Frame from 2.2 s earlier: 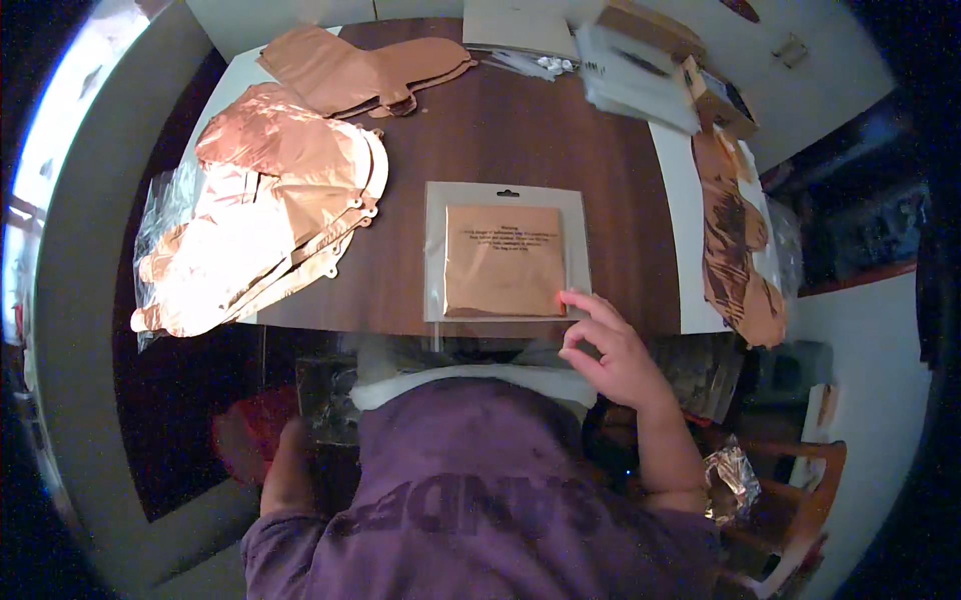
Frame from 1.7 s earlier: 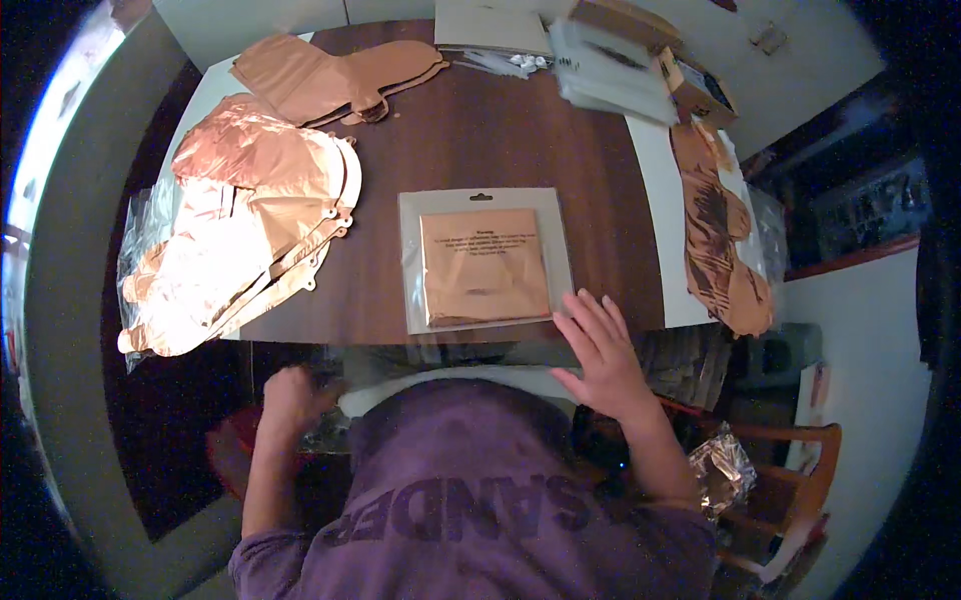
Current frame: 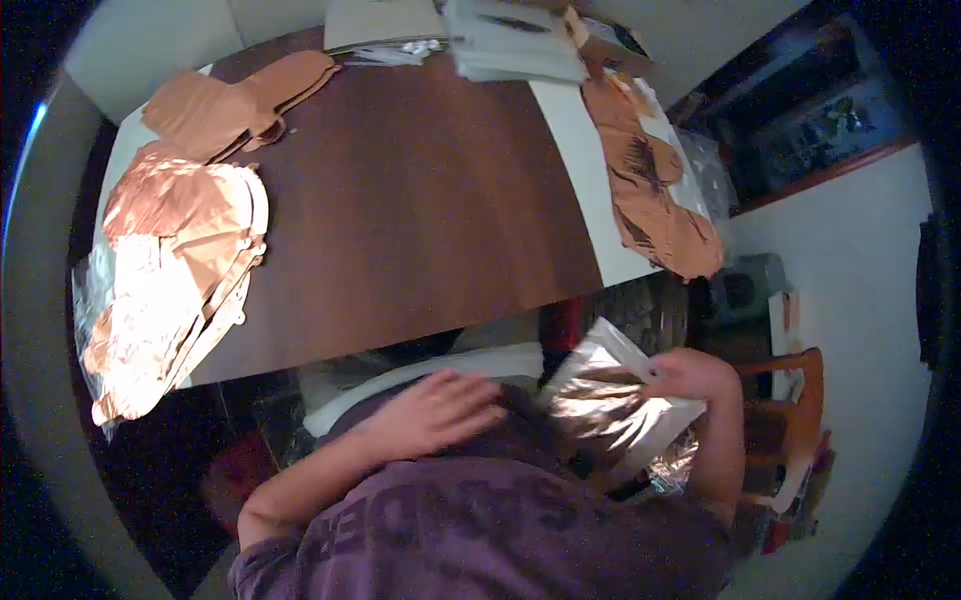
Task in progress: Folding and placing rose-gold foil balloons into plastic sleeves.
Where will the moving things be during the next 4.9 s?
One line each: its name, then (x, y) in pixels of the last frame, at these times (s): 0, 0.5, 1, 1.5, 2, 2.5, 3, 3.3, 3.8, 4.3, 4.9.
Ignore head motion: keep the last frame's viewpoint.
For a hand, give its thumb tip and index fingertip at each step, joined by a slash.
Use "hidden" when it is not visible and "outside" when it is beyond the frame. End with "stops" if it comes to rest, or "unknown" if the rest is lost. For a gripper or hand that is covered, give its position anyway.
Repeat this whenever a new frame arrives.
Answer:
rose-gold letter A foil balloon: (173, 270) (173, 270) (173, 270) (157, 263) (326, 222) (425, 204) (351, 263) stops
rose-gold lobed foil balloon: (643, 180) (643, 180) (643, 180) (643, 180) (643, 180) (643, 180) (637, 172) (634, 172) (650, 158) (855, 263) (461, 181)
left hand: (459, 432)/(491, 408) (364, 414)/(371, 397) (192, 340)/(180, 326) (164, 297)/(162, 301) (424, 241)/(434, 244) (418, 233)/(396, 171) (433, 187)/(423, 145) (520, 163)/(520, 134) (608, 166)/(595, 125) (613, 174)/(599, 127) (352, 230)/(346, 189)
right hand: (642, 398)/(637, 380) (639, 329)/(642, 317) (635, 292)/(638, 284) (625, 302)/(635, 303) (410, 150)/(418, 123) (539, 164)/(539, 153) (605, 131)/(617, 133) (609, 131)/(617, 136) (693, 129)/(693, 131) (865, 227)/(861, 216) (428, 92)/(438, 100)

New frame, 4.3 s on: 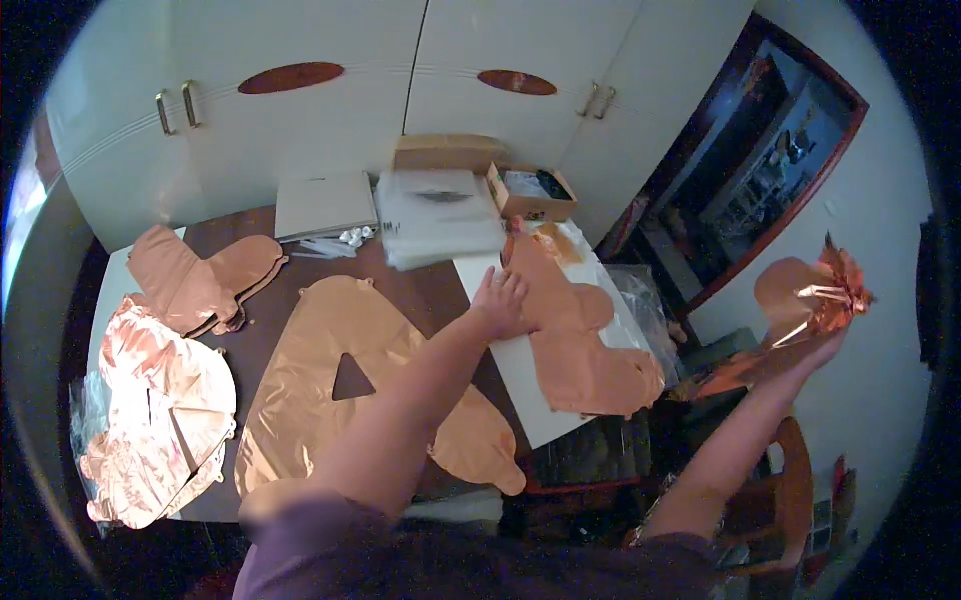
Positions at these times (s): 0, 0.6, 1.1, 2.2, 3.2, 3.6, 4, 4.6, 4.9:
rose-gold lobed foil balloon: (800, 307) (380, 400) (363, 387) (398, 343) stops
rose-gold bent foil balloon: (200, 279) (200, 279) (200, 279) (187, 281) (181, 280) (152, 227) (144, 203) (302, 377) (354, 392)
left hand: (532, 327)/(515, 282) (299, 417)/(290, 380) (305, 440)/(288, 395) (227, 306)/(227, 303) (221, 300)/(217, 302) (139, 224)/(136, 228) (132, 219)/(137, 204) (327, 455)/(318, 415) (332, 455)/(322, 414)
right hand: (800, 270)/(795, 261) (346, 293)/(356, 298) (351, 334)/(350, 312) (237, 299)/(241, 296) (219, 297)/(226, 288) (227, 323)/(236, 273) (212, 252)/(225, 173) (433, 376)/(419, 349) (428, 460)/(413, 443)

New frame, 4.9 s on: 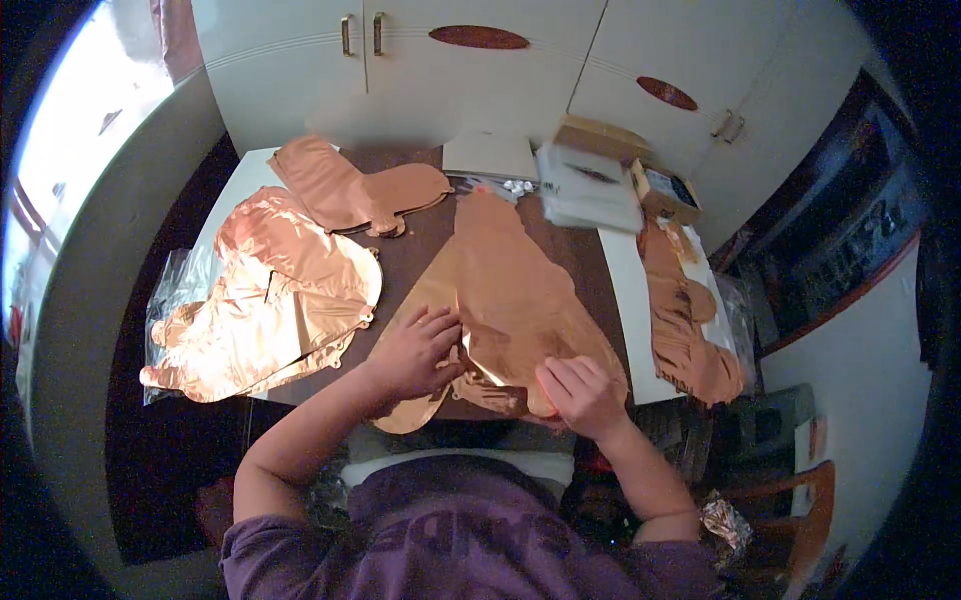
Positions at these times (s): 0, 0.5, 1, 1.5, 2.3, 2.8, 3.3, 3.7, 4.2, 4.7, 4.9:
rose-gold bent foil balloon: (510, 307) (505, 313) (507, 321) (490, 326) (512, 338) (510, 335) (518, 336) (524, 335) (529, 334) stops
left hand: (459, 367)/(463, 326) (459, 342)/(465, 310) (457, 333)/(467, 312) (459, 314)/(461, 307) (478, 375)/(485, 322) (472, 364)/(479, 321) (481, 360)/(488, 322) (495, 361)/(508, 335) (506, 358)/(517, 331) (508, 366)/(527, 340) (509, 365)/(528, 337)
right hand: (552, 388)/(546, 368) (535, 427)/(533, 401) (528, 429)/(545, 407) (497, 359)/(506, 355) (560, 415)/(544, 423) (573, 403)/(561, 412) (571, 405)/(560, 412) (565, 406)/(562, 405) (575, 402)/(566, 411) (574, 403)/(574, 401) (581, 399)/(580, 395)

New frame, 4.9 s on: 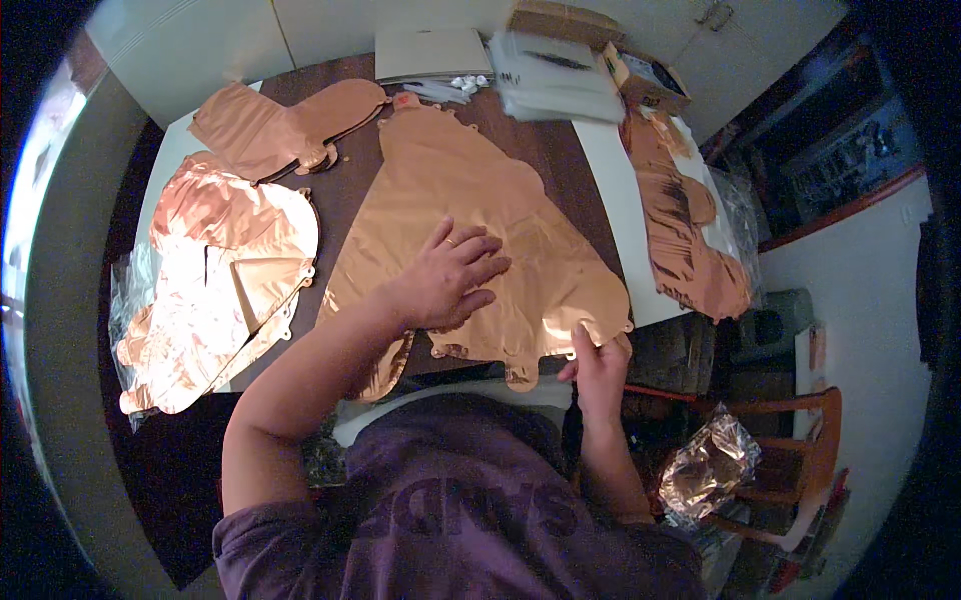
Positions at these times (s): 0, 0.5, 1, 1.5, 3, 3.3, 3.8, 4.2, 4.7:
rose-gold lobed foil balloon: (524, 183) (524, 183) (524, 183) (524, 183) (524, 183) (524, 183) (524, 183) (507, 185) (502, 179)
rose-gold bent foil balloon: (510, 262) (511, 261) (502, 274) (492, 283) (486, 297) (499, 302) (457, 257) stops
left hand: (486, 295)/(504, 260) (482, 299)/(504, 260) (483, 302)/(507, 256) (477, 305)/(506, 254) (493, 303)/(514, 267) (495, 305)/(515, 268) (484, 303)/(473, 247) stops
right hand: (574, 328)/(573, 321) (569, 332)/(568, 330) (538, 357)/(543, 335) (545, 302)/(542, 277) (526, 358)/(523, 308) (531, 381)/(531, 332) (537, 282)/(541, 267) (513, 187)/(533, 177) (510, 180)/(526, 170)

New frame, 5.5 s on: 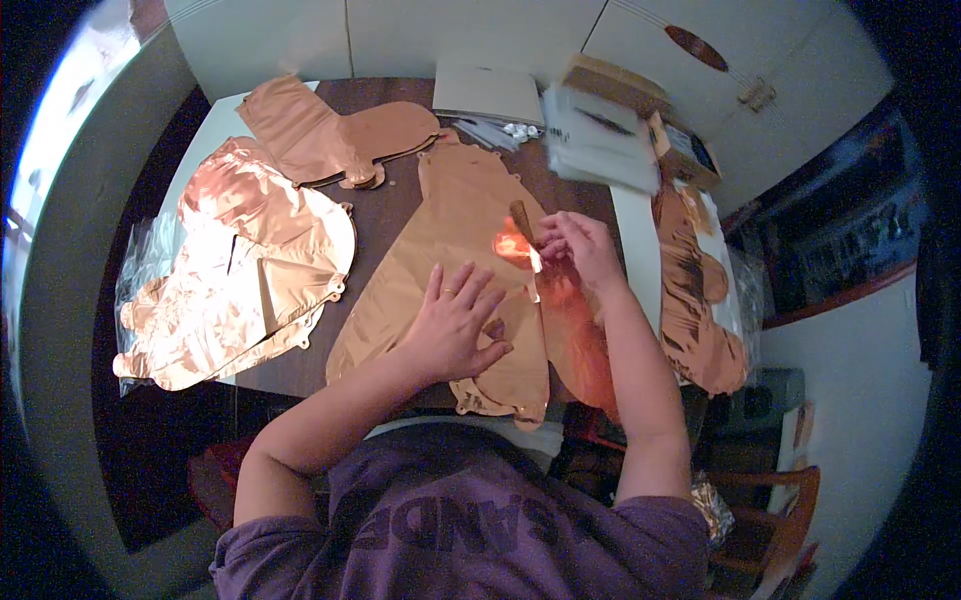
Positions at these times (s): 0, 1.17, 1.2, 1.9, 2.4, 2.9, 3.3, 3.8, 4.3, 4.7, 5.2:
rose-gold lobed foil balloon: (518, 237) (491, 236) (491, 236) (506, 251) (506, 254) (517, 262) stops
left hand: (507, 348)/(502, 290) (503, 344)/(500, 288) (502, 342)/(499, 286) (445, 320)/(440, 266) (488, 286)/(480, 230) (489, 289)/(480, 233) (461, 277)/(458, 227) (452, 277)/(444, 227) (467, 250)/(453, 198) (442, 240)/(436, 209) (439, 233)/(444, 199)
right hand: (555, 219)/(551, 228) (513, 256)/(509, 221) (512, 258)/(509, 221) (523, 262)/(528, 226) (524, 260)/(522, 226) (520, 269)/(522, 223) (526, 274)/(527, 222) stops

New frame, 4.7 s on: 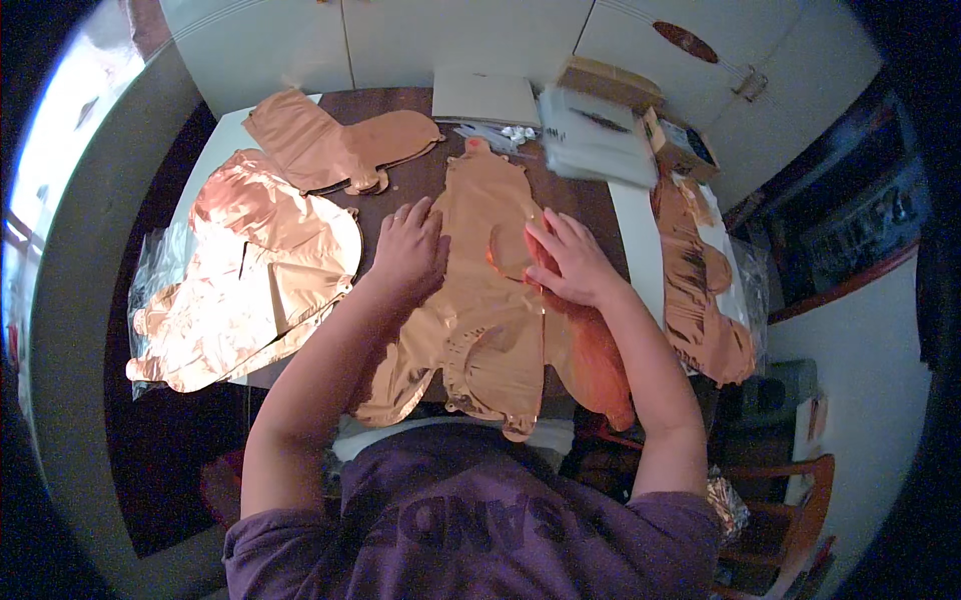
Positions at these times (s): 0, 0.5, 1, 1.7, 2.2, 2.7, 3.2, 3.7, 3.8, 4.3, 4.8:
rose-gold letter A foil balloon: (413, 345) (413, 345) (413, 345) (561, 305) (564, 308) (502, 332) (492, 337) (479, 338) (479, 338) (479, 338) (485, 323)
left hand: (443, 241)/(436, 212) (440, 235)/(444, 202) (497, 288)/(504, 237) unknown
right hand: (528, 272)/(531, 223) (530, 271)/(530, 223) (531, 272)/(532, 224) (599, 324)/(617, 322) (599, 310)/(613, 308) (534, 294)/(540, 270) (509, 300)/(523, 252) unknown

